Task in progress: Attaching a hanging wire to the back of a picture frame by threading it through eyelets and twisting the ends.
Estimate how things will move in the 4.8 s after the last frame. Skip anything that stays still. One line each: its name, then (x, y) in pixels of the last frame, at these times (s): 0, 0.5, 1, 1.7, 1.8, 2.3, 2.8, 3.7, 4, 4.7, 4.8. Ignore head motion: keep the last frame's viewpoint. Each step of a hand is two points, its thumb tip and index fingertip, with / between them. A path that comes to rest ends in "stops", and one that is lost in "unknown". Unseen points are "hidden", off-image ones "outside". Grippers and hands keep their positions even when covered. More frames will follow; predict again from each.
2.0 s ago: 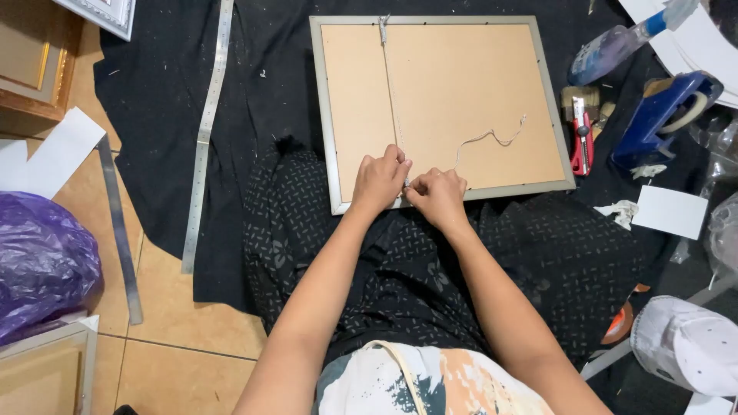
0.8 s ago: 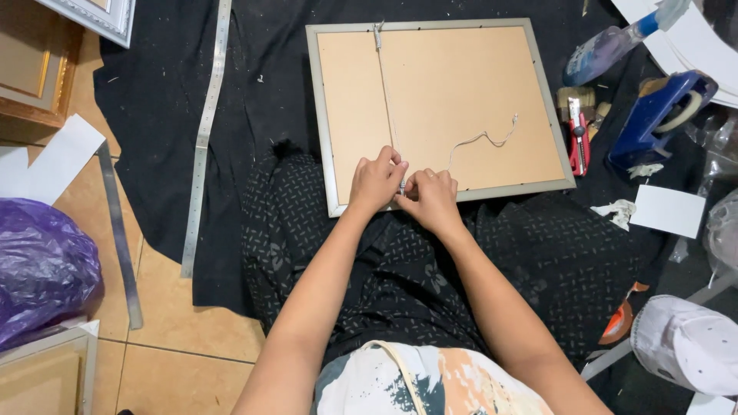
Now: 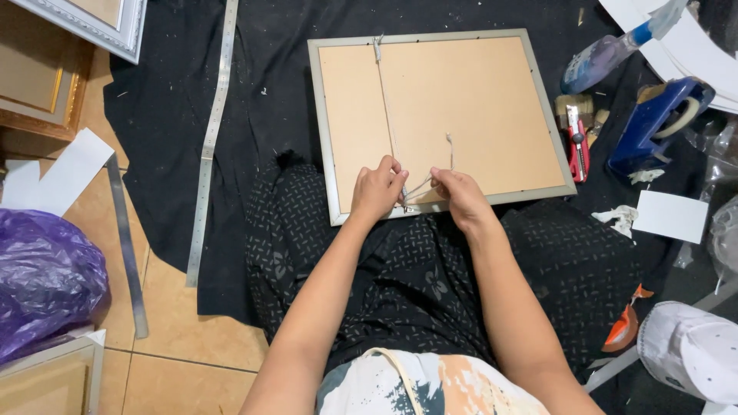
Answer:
right hand: (434, 171)/(429, 179) (543, 133)/(532, 145) (454, 164)/(458, 145) (408, 202)/(410, 200) (408, 203)/(411, 202) (407, 203)/(411, 201) (408, 202)/(414, 198) (397, 207)/(406, 208) (401, 205)/(408, 208) (411, 203)/(416, 207) (410, 203)/(415, 205)

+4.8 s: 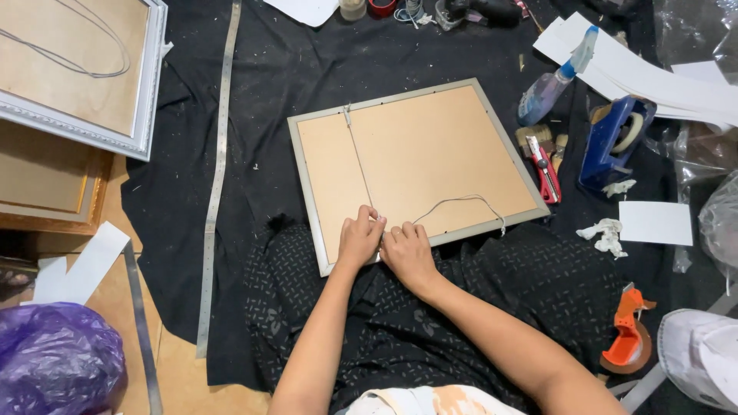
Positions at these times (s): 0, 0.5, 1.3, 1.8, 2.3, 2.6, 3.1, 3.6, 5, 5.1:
right hand: (386, 244)/(392, 246) (385, 247)/(390, 247) (449, 172)/(456, 190) (468, 178)/(489, 162) (390, 246)/(392, 243) (392, 245)/(395, 242) (391, 242)/(394, 240) (391, 243)/(394, 242) (380, 249)/(385, 248) (377, 251)/(386, 249)

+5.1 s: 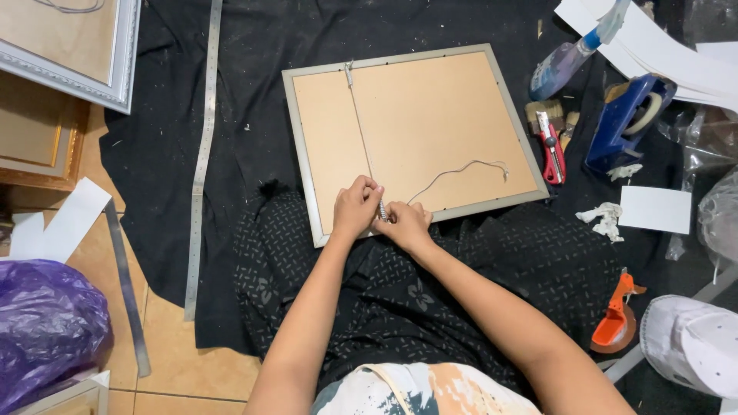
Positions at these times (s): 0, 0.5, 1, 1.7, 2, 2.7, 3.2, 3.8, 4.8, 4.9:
left hand: (383, 188)/(378, 191) (382, 187)/(378, 189) (396, 207)/(381, 191) (392, 204)/(381, 190) (393, 204)/(381, 191) (392, 203)/(381, 189) (391, 203)/(381, 190) (390, 200)/(381, 190) (383, 190)/(373, 195) (381, 187)/(372, 193)
right hand: (375, 226)/(384, 224) (382, 224)/(392, 225) (389, 222)/(396, 224) (388, 205)/(392, 223) (393, 213)/(396, 220) (419, 182)/(428, 197) (471, 152)/(481, 156) (385, 214)/(394, 199) (378, 214)/(382, 215) (377, 215)/(381, 215)

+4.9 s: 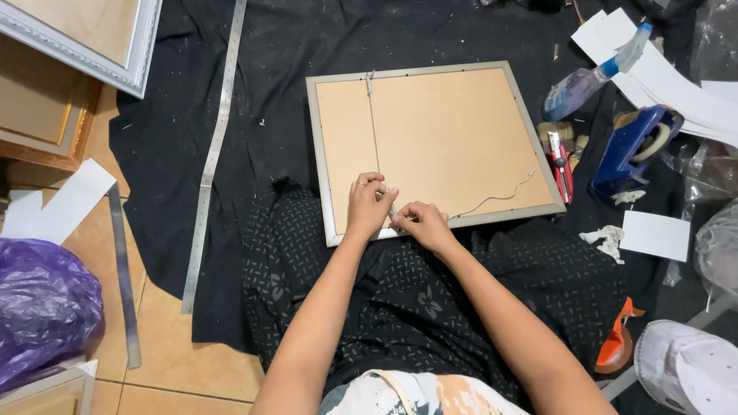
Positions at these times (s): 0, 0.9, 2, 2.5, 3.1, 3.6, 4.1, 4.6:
right hand: (392, 219)/(395, 220) (399, 205)/(396, 207) (402, 211)/(405, 208) (399, 213)/(399, 215) (396, 220)/(400, 220) (399, 218)/(404, 220) (449, 174)/(442, 182) (507, 157)/(509, 161)

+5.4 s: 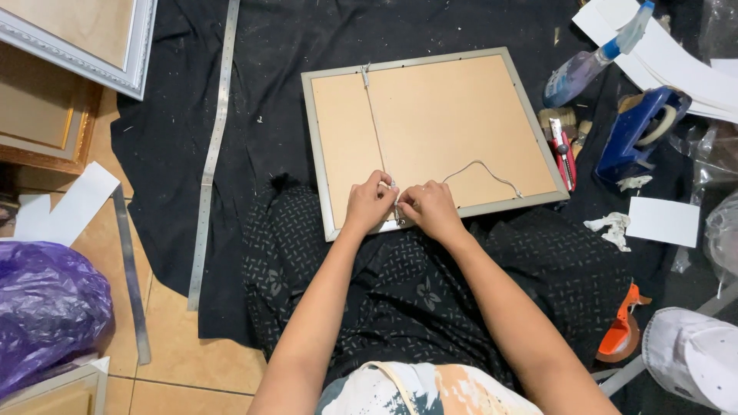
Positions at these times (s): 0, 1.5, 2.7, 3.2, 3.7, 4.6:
right hand: (401, 208)/(403, 206) (385, 219)/(396, 218) (421, 181)/(424, 191) (481, 157)/(504, 147) (402, 211)/(403, 206) (401, 211)/(402, 208)

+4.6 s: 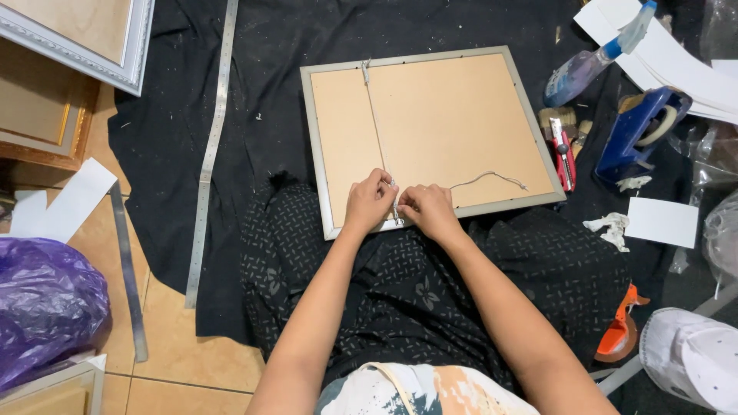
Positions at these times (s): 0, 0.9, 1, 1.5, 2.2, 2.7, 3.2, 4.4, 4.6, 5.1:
right hand: (401, 210)/(402, 207) (388, 219)/(398, 217) (387, 218)/(398, 216) (396, 215)/(404, 217) (400, 204)/(399, 212) (453, 157)/(458, 174) (435, 176)/(439, 160) (398, 213)/(398, 213) stops

